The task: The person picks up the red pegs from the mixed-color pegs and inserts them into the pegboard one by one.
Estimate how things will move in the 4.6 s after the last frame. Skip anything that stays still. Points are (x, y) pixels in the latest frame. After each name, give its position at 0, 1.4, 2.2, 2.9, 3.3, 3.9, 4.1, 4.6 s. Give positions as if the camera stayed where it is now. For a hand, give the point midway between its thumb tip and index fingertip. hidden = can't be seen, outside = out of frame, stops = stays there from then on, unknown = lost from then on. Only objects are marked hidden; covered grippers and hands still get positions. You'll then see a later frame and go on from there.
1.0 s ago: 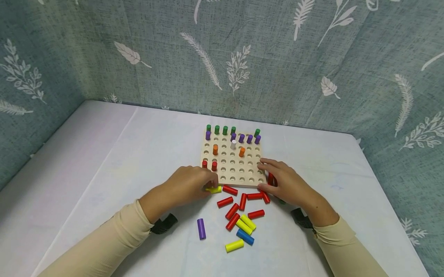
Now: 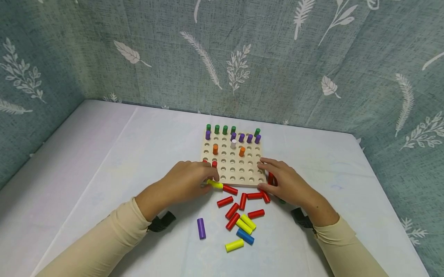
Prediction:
yellow peg: (216, 185) (212, 175) stops
left hand: (208, 186) (208, 176) stops

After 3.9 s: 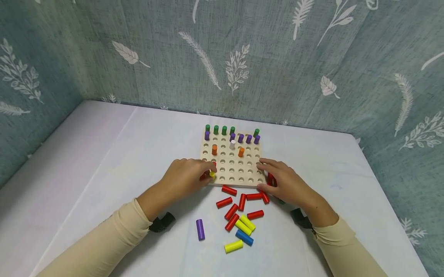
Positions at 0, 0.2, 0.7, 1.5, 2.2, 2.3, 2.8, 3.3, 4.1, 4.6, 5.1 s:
red peg: (224, 202) (224, 202) (224, 202) (224, 202) (224, 203) (224, 202) (224, 202) (225, 202) (222, 191) (221, 187) (219, 179)
left hand: (207, 176) (208, 176) (211, 177) (217, 196) (220, 206) (220, 206) (220, 207) (221, 205) (218, 192) (216, 185) (216, 179)

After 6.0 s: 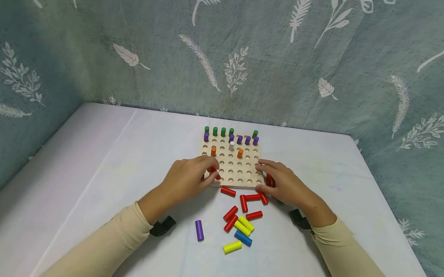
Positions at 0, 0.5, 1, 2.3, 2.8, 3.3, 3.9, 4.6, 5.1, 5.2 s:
red peg: (215, 173) (217, 165) (217, 164) (219, 168) stops
left hand: (212, 171) (212, 165) (212, 166) (215, 167) (215, 167) (216, 167) (216, 168) (217, 167) (221, 172) (222, 174)

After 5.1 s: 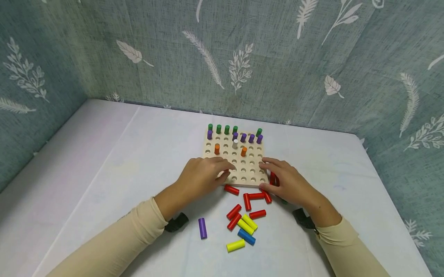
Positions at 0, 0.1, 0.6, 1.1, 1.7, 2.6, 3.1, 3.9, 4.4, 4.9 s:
yellow peg: hidden hidden hidden hidden (216, 174) (227, 196) stops
red peg: (232, 190) (232, 190) (232, 190) (232, 190) (232, 190) (232, 190) (234, 189) (230, 192) (233, 191) (227, 175)
left hand: (225, 171) (226, 173) (227, 182) (228, 189) (212, 178) (218, 195) (224, 194) (222, 198) (222, 196) (214, 179)

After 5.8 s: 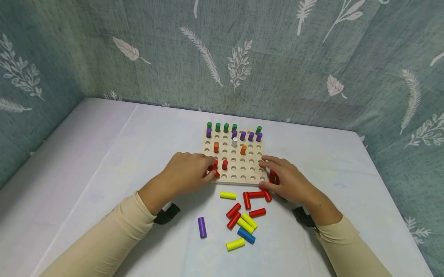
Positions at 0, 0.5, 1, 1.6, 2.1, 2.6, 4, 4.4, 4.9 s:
left hand: (207, 171) (206, 171) (204, 172) (207, 173) (207, 175) (207, 177) (219, 184) (224, 194) (229, 204)

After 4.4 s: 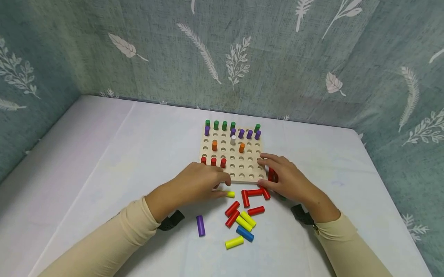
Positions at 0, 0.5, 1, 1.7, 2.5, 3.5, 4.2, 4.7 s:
red peg: (232, 209) (232, 209) (233, 209) (232, 209) (231, 201) (231, 191) stops
left hand: (222, 193) (227, 203) (228, 209) (227, 211) (227, 202) (228, 192) stops

